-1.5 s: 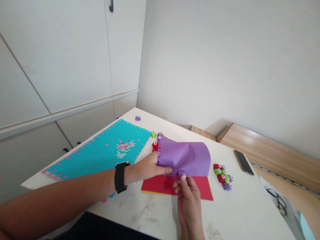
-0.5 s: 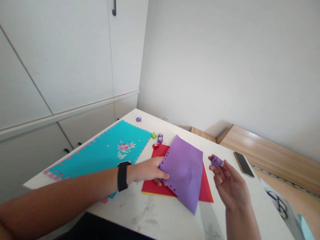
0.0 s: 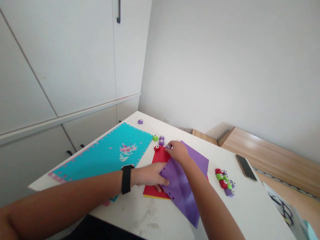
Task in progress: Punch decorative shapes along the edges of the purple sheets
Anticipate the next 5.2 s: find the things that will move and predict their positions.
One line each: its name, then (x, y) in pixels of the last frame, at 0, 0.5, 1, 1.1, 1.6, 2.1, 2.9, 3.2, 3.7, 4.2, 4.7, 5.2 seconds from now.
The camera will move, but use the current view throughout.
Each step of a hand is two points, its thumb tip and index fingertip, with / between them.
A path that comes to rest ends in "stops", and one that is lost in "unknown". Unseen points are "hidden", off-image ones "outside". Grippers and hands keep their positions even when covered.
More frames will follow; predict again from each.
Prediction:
purple paper sheet: (184, 183) (184, 167) (184, 160) (183, 160) (183, 159) (182, 156) (183, 157) (183, 156) (184, 158) (185, 159) (186, 160) (186, 162)
purple craft punch: (230, 192) (230, 192) (230, 192) (230, 192) (231, 193) (197, 186) (186, 186) (186, 184) (184, 183) (184, 183) (186, 182) (186, 181)
left hand: (172, 186)/(174, 178) (174, 174)/(174, 166) (174, 169)/(174, 164) (174, 168)/(173, 163) (174, 167)/(173, 162) (173, 163)/(172, 159) (174, 165)/(172, 161) (174, 165)/(173, 161) (175, 167)/(174, 161) (174, 167)/(174, 161) stops
right hand: (167, 149)/(167, 147) (207, 147)/(206, 145) (233, 198)/(234, 191) (231, 197)/(233, 190) (227, 194)/(228, 190) (197, 192)/(198, 184) (183, 189)/(185, 182) (183, 186)/(188, 179) (181, 186)/(188, 182) (181, 186)/(187, 182) (182, 187)/(190, 184) (187, 185)/(187, 184)

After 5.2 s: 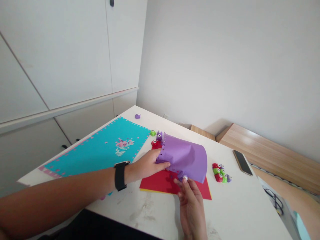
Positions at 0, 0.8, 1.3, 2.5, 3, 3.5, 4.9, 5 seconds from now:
purple paper sheet: (183, 157) (184, 157) (184, 157) (181, 155) (183, 155) (183, 174) (184, 165) (182, 159)
purple craft punch: (183, 176) (183, 175) (184, 174) (184, 175) (179, 191) (201, 139) (168, 138) (168, 138)
left hand: (172, 164)/(174, 156) (172, 166)/(176, 159) (172, 167)/(175, 161) (172, 169)/(172, 169) (172, 162)/(173, 157) (172, 180)/(171, 178) (169, 164)/(165, 165) (170, 161)/(167, 162)
right hand: (184, 180)/(184, 178) (184, 178)/(183, 178) (186, 177)/(185, 177) (184, 176)/(184, 177) (185, 188)/(178, 183) (199, 138)/(196, 137) (208, 172)/(205, 174) (208, 169)/(203, 171)

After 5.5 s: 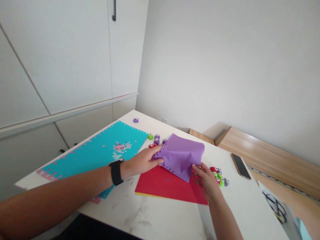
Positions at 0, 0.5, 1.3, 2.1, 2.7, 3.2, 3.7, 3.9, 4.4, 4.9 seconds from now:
purple paper sheet: (180, 155) (183, 147) (179, 154) (168, 147) (162, 143) stops
red craft punch: (216, 180) (216, 180) (216, 180) (216, 181) (216, 181) (182, 166) (174, 166) stops
left hand: (164, 160)/(167, 154) (164, 170)/(170, 151) (168, 161)/(168, 159) (167, 155)/(164, 153) (166, 154)/(164, 151) (165, 153)/(159, 162) unknown
right hand: (193, 165)/(194, 165) (191, 159)/(192, 154) (189, 159)/(189, 155) (202, 160)/(203, 163) (214, 180)/(218, 181) (180, 167)/(181, 165) (170, 167)/(176, 167) stops

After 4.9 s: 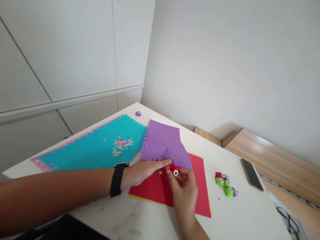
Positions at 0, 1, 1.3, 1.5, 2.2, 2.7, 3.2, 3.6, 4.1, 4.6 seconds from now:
red craft punch: (174, 171) (174, 172) (174, 172) (174, 172) (175, 172) (177, 167) (176, 165) (176, 165) (177, 165) (176, 167)
right hand: (170, 172)/(177, 173) (169, 174)/(176, 173) (170, 174)/(176, 173) (170, 174)/(177, 173) (170, 174)/(178, 173) (174, 169)/(180, 166) (177, 167)/(178, 163) (179, 166)/(178, 164) (178, 168)/(177, 167) (175, 168)/(173, 166)

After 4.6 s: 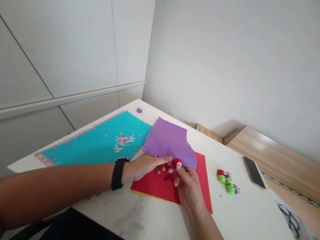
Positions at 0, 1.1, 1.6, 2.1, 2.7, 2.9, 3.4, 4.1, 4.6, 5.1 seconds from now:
purple paper sheet: (169, 141) (167, 141) (167, 141) (166, 140) (165, 138) (162, 136) (162, 136) (161, 134) (151, 124) (151, 122)
red craft punch: (178, 163) (177, 164) (178, 165) (178, 165) (176, 163) (180, 166) (184, 164) (184, 164) (182, 150) (173, 133)
left hand: (174, 156)/(169, 167) (174, 157)/(162, 170) (174, 157)/(163, 169) unknown
right hand: (177, 165)/(175, 163) (178, 165)/(173, 164) (178, 164)/(173, 166) (179, 164)/(174, 170) (178, 163)/(176, 160) (183, 166)/(181, 161) (186, 163)/(187, 158) (212, 167)/(213, 165) (180, 152)/(180, 151) (170, 132)/(173, 130)

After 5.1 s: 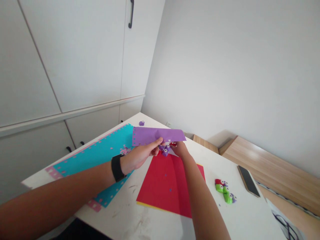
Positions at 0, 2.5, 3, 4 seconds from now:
purple paper sheet: (157, 135) (162, 143) (166, 145) (172, 151)
green craft punch: (219, 188) (228, 167) (188, 179) (198, 178)
left hand: (162, 139)/(162, 148) (166, 157)/(164, 160) (169, 160)/(165, 164) (184, 163)/(181, 162)
right hand: (171, 144)/(173, 141) (225, 165)/(223, 165) (185, 177)/(177, 174) (189, 178)/(191, 174)

